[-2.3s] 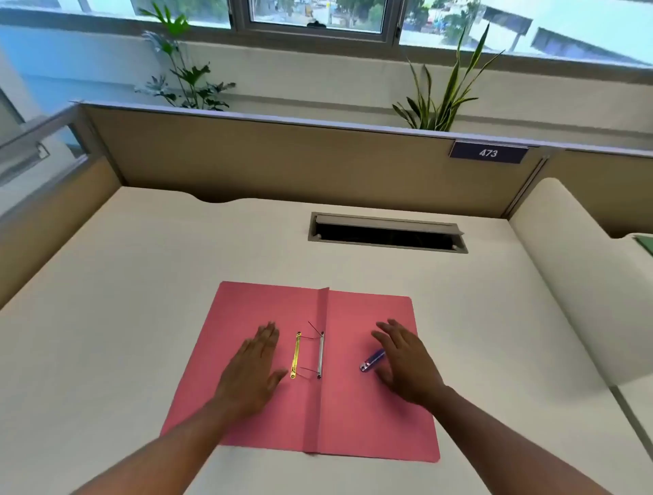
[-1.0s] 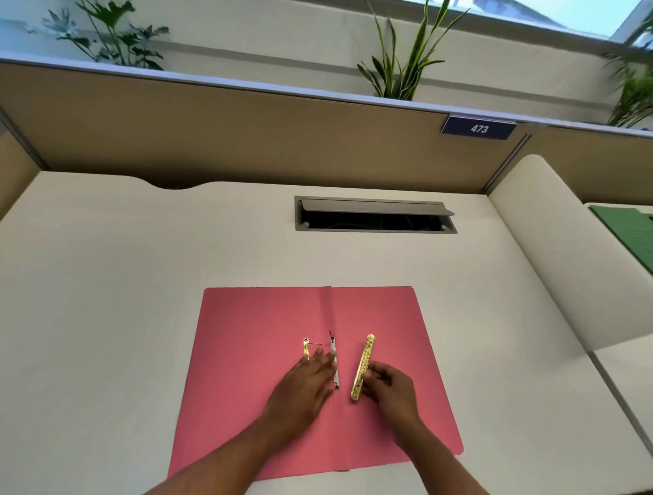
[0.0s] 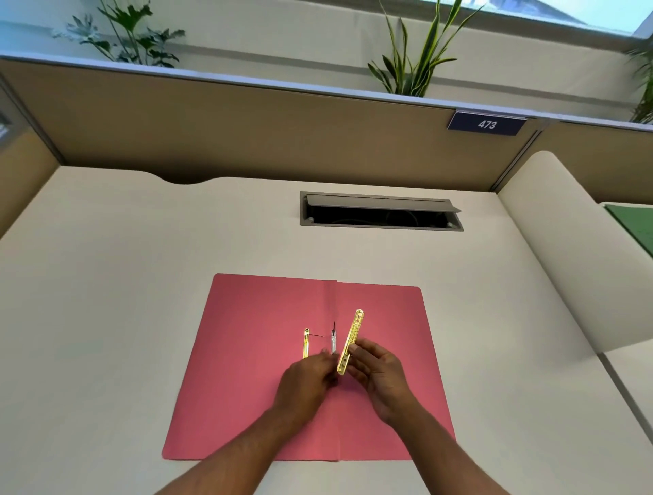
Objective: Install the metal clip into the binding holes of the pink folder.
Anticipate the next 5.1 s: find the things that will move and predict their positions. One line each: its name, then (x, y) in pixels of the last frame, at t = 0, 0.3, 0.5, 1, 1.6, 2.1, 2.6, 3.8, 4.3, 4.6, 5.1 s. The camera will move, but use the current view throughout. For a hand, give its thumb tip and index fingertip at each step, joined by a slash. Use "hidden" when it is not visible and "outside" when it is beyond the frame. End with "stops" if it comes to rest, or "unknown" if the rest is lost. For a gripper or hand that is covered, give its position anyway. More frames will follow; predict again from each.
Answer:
gold metal clip bar: (350, 342) (348, 347) (346, 352) (345, 354) (340, 351) (338, 354) (331, 355) stops
left hand: (337, 376)/(343, 363) (339, 375)/(346, 361) (341, 373)/(348, 361) (322, 339)/(322, 320) (333, 334)/(338, 340) (325, 330)/(333, 322) (317, 355)/(319, 336) (323, 372)/(331, 355) (329, 376)/(329, 362) stops
right hand: (349, 351)/(348, 344) (348, 356)/(347, 350) (346, 361)/(345, 354) (345, 364)/(346, 356) (342, 362)/(340, 352) (339, 361)/(337, 353) (336, 363)/(334, 356) (332, 381)/(328, 374) (332, 389)/(331, 387) (331, 394)/(329, 392) (336, 402)/(335, 400)

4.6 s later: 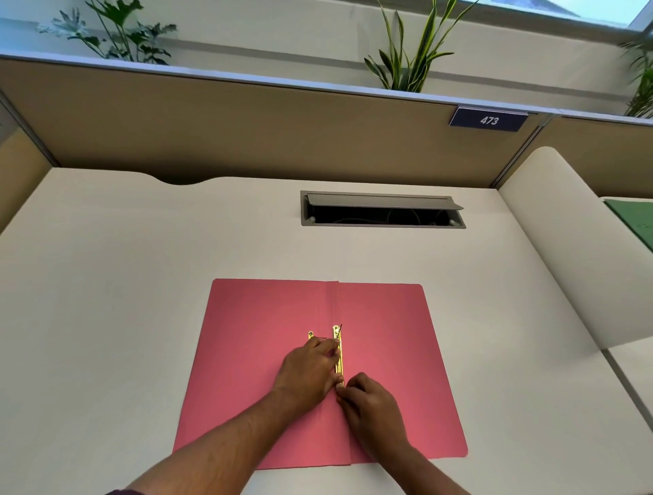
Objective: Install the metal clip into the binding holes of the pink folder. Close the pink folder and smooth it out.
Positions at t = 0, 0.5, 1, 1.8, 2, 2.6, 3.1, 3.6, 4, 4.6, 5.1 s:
left hand: (339, 384)/(336, 363) (339, 384)/(335, 363) (339, 388)/(337, 362) (335, 384)/(336, 358) (336, 384)/(337, 357) (338, 392)/(340, 361) (333, 381)/(338, 354) (304, 399)/(314, 361) (258, 414)/(250, 372) (218, 433)/(188, 418) (193, 411)/(183, 416)
right hand: (339, 398)/(337, 396) (344, 406)/(343, 405) (351, 383)/(349, 384) (337, 330)/(339, 329) (339, 330)/(340, 329) (341, 321)/(348, 321) (344, 361)/(340, 347) (342, 373)/(340, 350) (373, 397)/(376, 367) (410, 413)/(440, 383) (409, 412)/(437, 372)

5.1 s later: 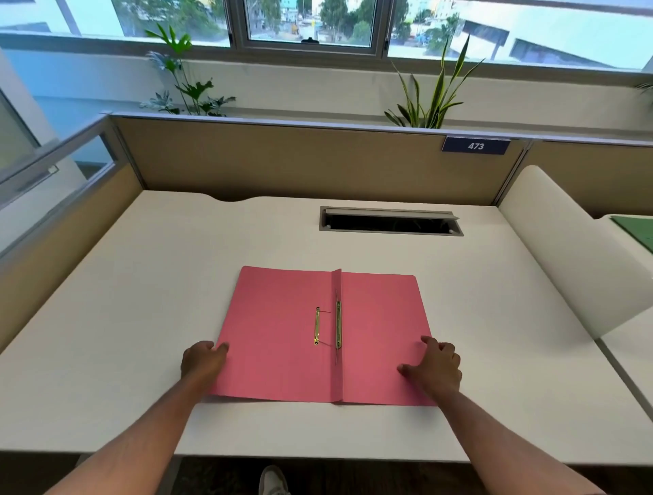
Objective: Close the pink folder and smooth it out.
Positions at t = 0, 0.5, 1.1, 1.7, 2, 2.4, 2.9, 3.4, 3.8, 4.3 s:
pink folder: (328, 336) (333, 329) (377, 328) (383, 342) (384, 341) (372, 331) (321, 284) (285, 246) (276, 236) (280, 231)
left hand: (225, 345)/(217, 352) (218, 292)/(252, 307) (317, 328)/(328, 343) (335, 352)/(333, 358) (338, 356)/(334, 351) (324, 349)/(324, 344) (273, 305)/(273, 301) (241, 259)/(239, 258) (238, 245)/(235, 246) (241, 238)/(235, 238)
right hand: (397, 367)/(424, 339) (408, 361)/(428, 341) (448, 341)/(438, 370) (440, 364)/(437, 363) (437, 367)/(434, 361) (419, 354)/(416, 350) (363, 299)/(363, 299) (320, 256)/(321, 256) (307, 241)/(308, 245) (306, 234)/(311, 239)

